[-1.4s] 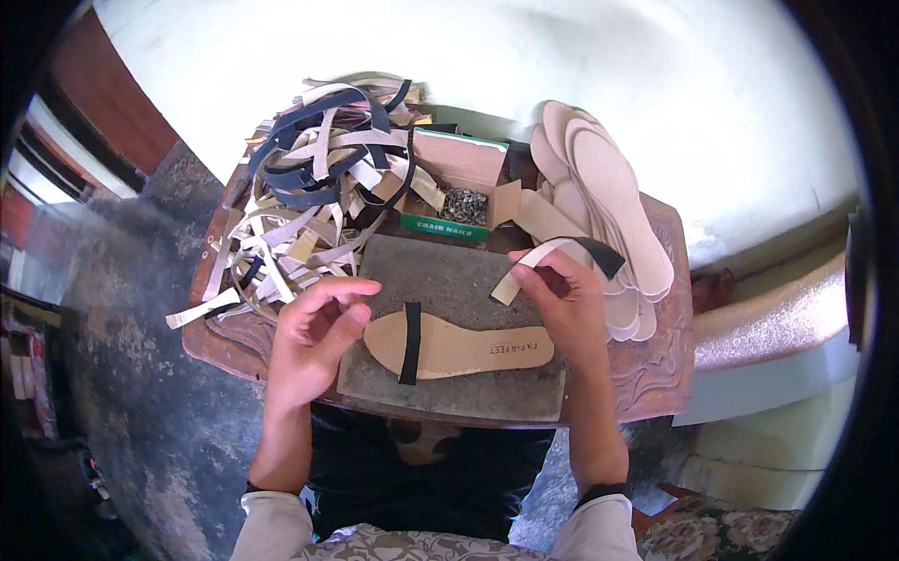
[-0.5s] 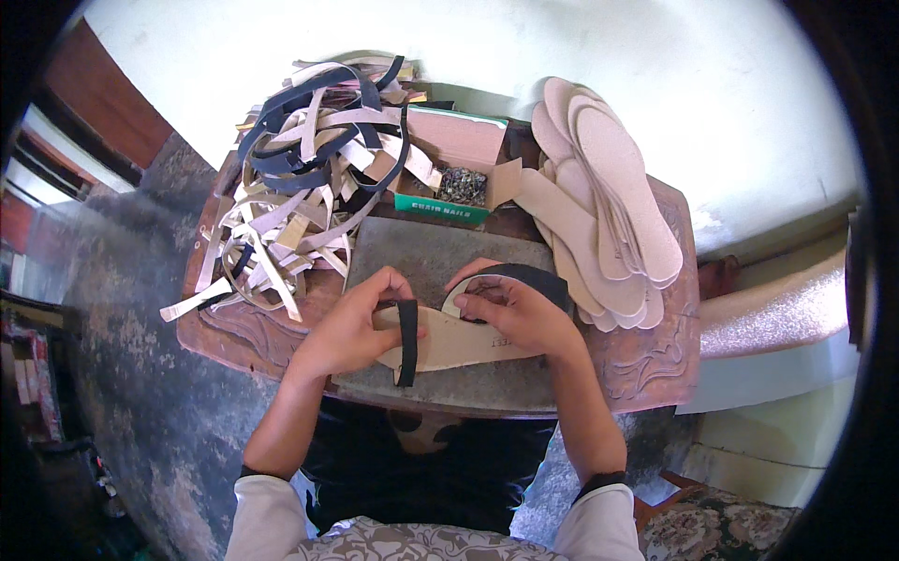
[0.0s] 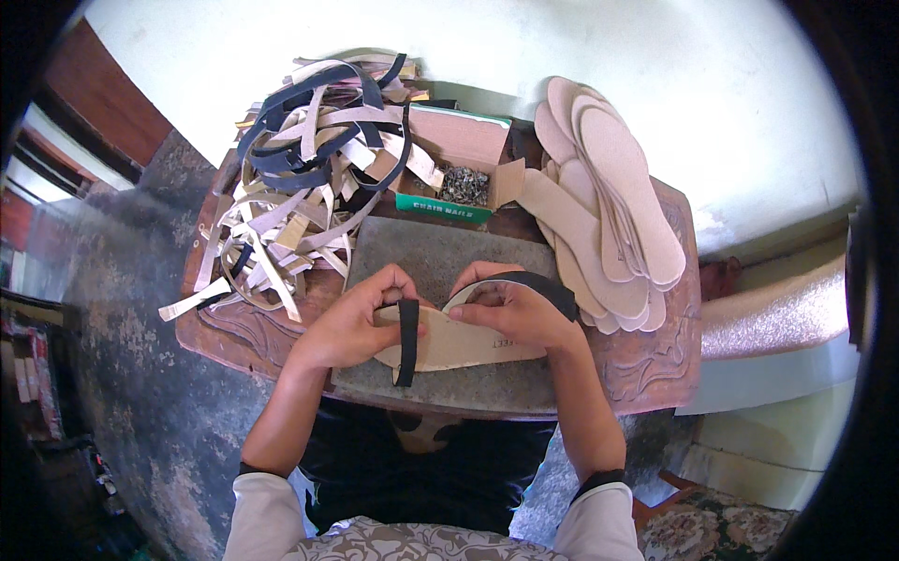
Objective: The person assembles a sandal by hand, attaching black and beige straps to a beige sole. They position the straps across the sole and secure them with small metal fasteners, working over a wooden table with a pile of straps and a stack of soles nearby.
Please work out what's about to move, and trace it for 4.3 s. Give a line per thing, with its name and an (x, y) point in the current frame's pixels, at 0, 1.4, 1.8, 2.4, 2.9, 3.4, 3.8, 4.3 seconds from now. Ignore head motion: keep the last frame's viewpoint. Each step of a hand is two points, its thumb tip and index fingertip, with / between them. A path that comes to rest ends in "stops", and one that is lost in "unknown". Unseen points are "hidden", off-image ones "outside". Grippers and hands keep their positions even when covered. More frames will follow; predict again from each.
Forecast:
beige sandal sole with black toe strap: (452, 341) (460, 337) (461, 330) (447, 332) stops
black strap with beige lining: (510, 276) (490, 249) (491, 244) (493, 264) (492, 265) (495, 277) (495, 284) (487, 321)
right hand: (456, 317)/(457, 300) (477, 185)/(477, 178) (572, 201)/(579, 203) (462, 335)/(469, 324) (450, 332)/(450, 319) (453, 328)/(452, 316) (450, 326)/(454, 313) (444, 311)/(449, 291)

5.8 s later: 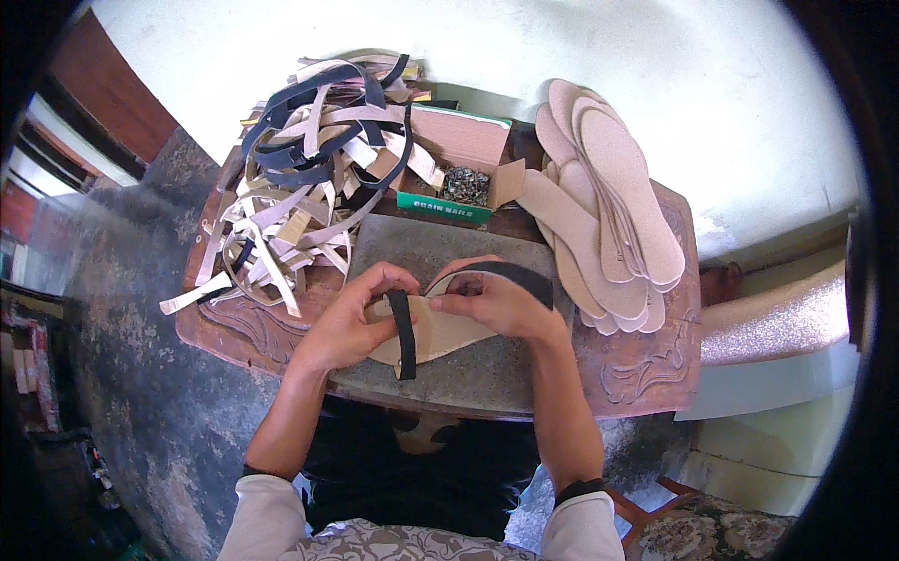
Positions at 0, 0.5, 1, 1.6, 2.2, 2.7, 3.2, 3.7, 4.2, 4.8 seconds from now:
beige sandal sole with black toe strap: (449, 328) (449, 326) (447, 295) (434, 237) (448, 238) (454, 244) (406, 281) (395, 303) stops
black strap with beige lining: (492, 266) (491, 289) (473, 300) (417, 279) (435, 290) (456, 317) (457, 357) (465, 342) stops
left hand: (415, 321)/(415, 288) (413, 320)/(418, 287) (406, 299)/(411, 274) (381, 280)/(374, 252) (391, 295)/(383, 263) (400, 361)/(390, 292) (409, 322)/(417, 283) (423, 330)/(438, 297) stops
right hand: (436, 307)/(440, 295) (435, 305)/(436, 289) (462, 363)/(467, 302) (475, 324)/(478, 303) (466, 314)/(475, 281) (485, 316)/(495, 280) (481, 334)/(471, 303) (471, 307)/(466, 290) (467, 300)/(458, 294) (471, 310)/(456, 300)

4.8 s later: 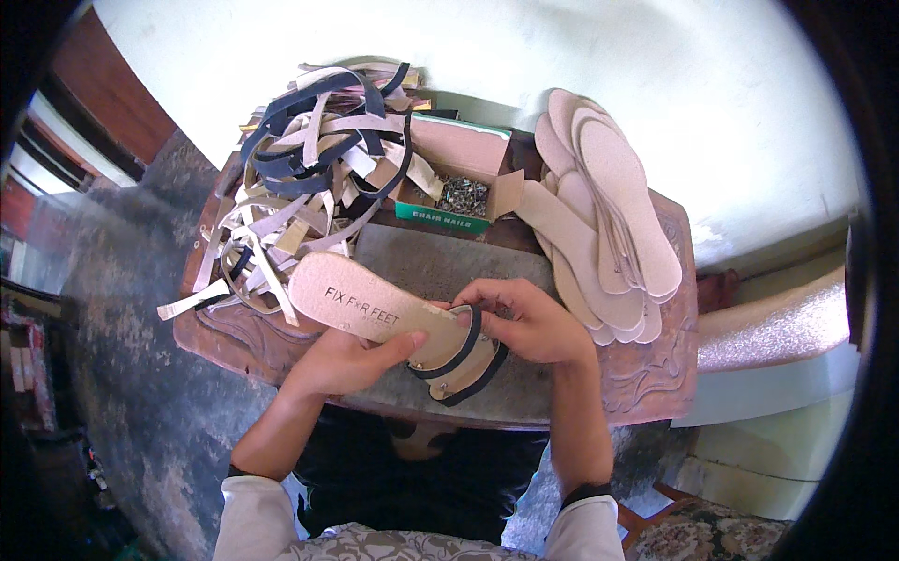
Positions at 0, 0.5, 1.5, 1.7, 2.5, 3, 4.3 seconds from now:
beige sandal sole with black toe strap: (396, 320) (393, 317) (401, 313) (400, 313) (407, 304) (415, 308) (413, 312)
black strap with beige lining: (465, 348) (449, 334) (455, 336) (455, 335) (471, 328) (483, 330) (486, 336)
left hand: (423, 339)/(435, 310) (409, 326)/(413, 305) (417, 323)/(424, 303) (420, 325)/(426, 303) (431, 322)/(438, 292) (441, 321)/(448, 295) (441, 328)/(447, 299)
right hand: (470, 321)/(455, 311) (495, 266)/(491, 252) (462, 204)/(462, 199) (456, 200)/(462, 192) (506, 312)/(507, 297) (495, 320)/(493, 305) (481, 314)/(481, 295)

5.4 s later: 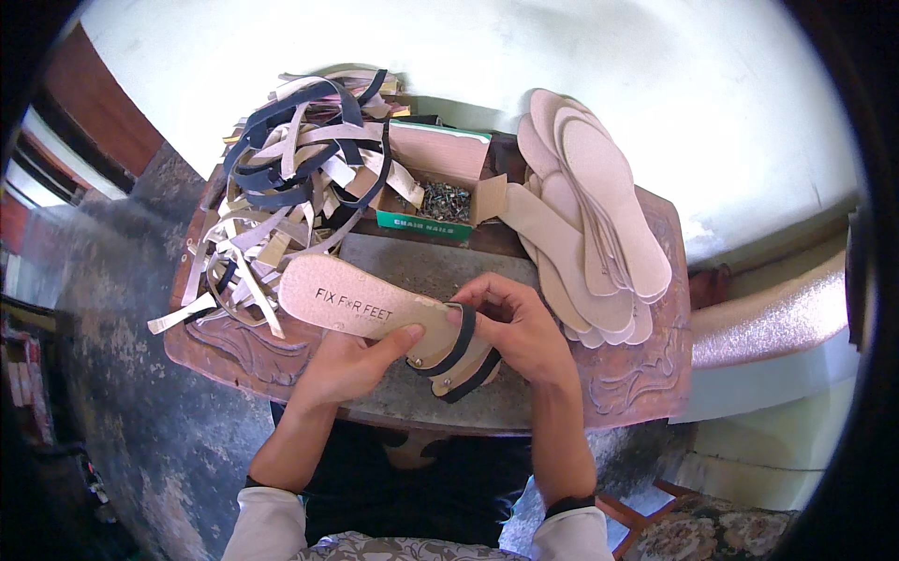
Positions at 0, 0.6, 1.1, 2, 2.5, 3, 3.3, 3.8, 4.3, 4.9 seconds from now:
beige sandal sole with black toe strap: (392, 314) (388, 320) (391, 317) (379, 311) (375, 304) (422, 292) (422, 316) (418, 331) (407, 348) (366, 370)
black strap with beige lining: (462, 341) (456, 346) (458, 341) (433, 327) (421, 316) (498, 312) (491, 325) (452, 331) (431, 353) (342, 398)
left hand: (417, 332)/(422, 306) (415, 339)/(422, 311) (415, 334)/(421, 302) (396, 314)/(402, 287) (387, 306)/(390, 277) (332, 301)/(359, 277) (314, 299)/(333, 292) (356, 336)/(360, 332) (342, 347)/(348, 327) (212, 324)/(209, 310)
right hand: (454, 318)/(454, 307) (449, 321)/(453, 312) (452, 321)/(451, 298) (440, 389)/(470, 274) (443, 380)/(487, 267) (544, 325)/(535, 299) (550, 323)/(535, 301) (537, 321)/(536, 304) (538, 320)/(543, 301) (252, 305)/(252, 292)

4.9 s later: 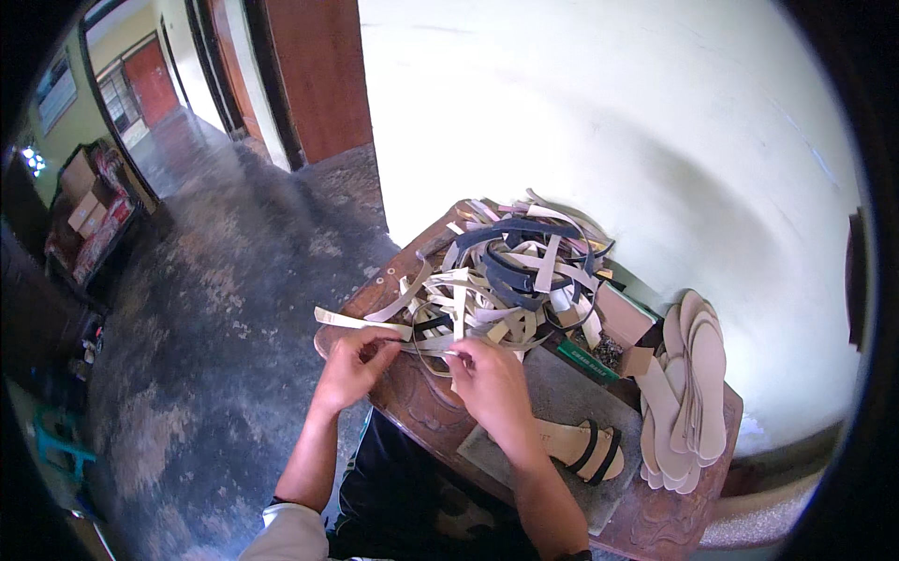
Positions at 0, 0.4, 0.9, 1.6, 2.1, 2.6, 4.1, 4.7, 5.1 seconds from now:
beige sandal sole with black toe strap: (565, 443) (565, 443) (565, 443) (565, 443) (565, 443) (565, 443) (562, 440) (583, 443) (578, 442)
black strap with beige lining: (590, 446) (590, 446) (590, 446) (590, 446) (590, 446) (590, 446) (589, 449) (622, 463) (613, 468)
beige strap: (371, 325) (368, 325) (426, 341) (504, 373) (513, 371) stops
black strap with white lining: hidden hidden hidden (409, 337) (423, 325) (418, 320) (648, 416) (617, 395) (600, 406)
left hand: (396, 349)/(397, 337) (327, 323)/(312, 306) (363, 354)/(351, 346) (434, 380)/(439, 370) (384, 334)/(380, 323) (405, 337)/(397, 313) (510, 434)/(511, 406) (548, 433)/(548, 415) (546, 430)/(545, 412)
right hand: (453, 358)/(456, 349) (409, 335)/(414, 322) (505, 368)/(511, 358) (557, 366)/(562, 361) (459, 337)/(466, 333) (426, 351)/(434, 339) (612, 412)/(611, 398) (582, 412)/(582, 403) (566, 423)/(566, 416)

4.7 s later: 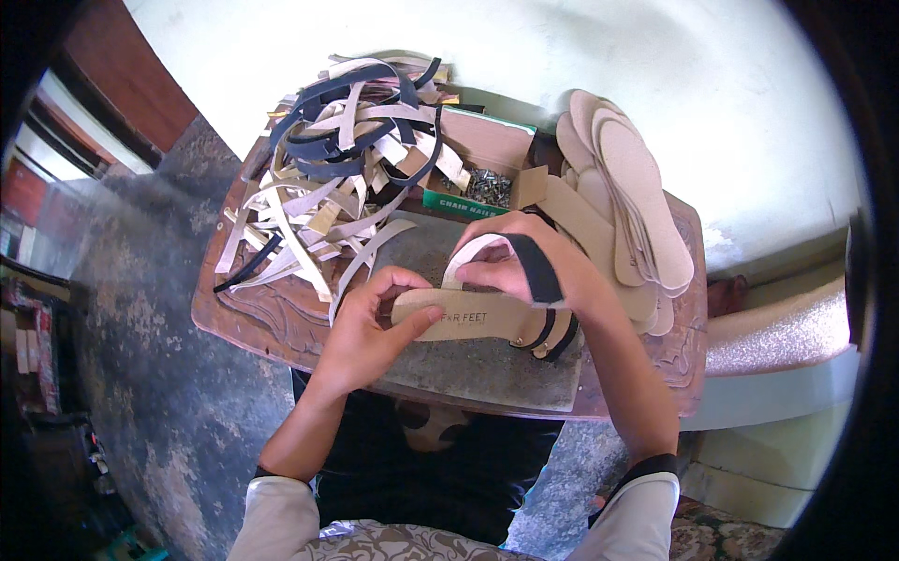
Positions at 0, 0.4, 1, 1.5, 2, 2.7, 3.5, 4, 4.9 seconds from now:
beige sandal sole with black toe strap: (480, 316) (478, 314) (484, 317) (488, 320) (487, 320) (470, 318) (461, 318) (462, 319) (449, 317)
black strap with white lining: (506, 238) (492, 259) (491, 252) (471, 241) (476, 243) (475, 240) (486, 239) (492, 253) (467, 327)
left hand: (438, 315)/(429, 292) (436, 311)/(426, 289) (436, 314)/(439, 303) (434, 314)/(435, 310) stops
right hand: (468, 274)/(468, 262) (458, 294)/(458, 284) (464, 295)/(460, 282) (501, 195)/(497, 185) (501, 186)/(494, 177) (482, 316)/(484, 301) (465, 315)/(463, 301) (463, 303)/(477, 280) (454, 302)/(460, 281)

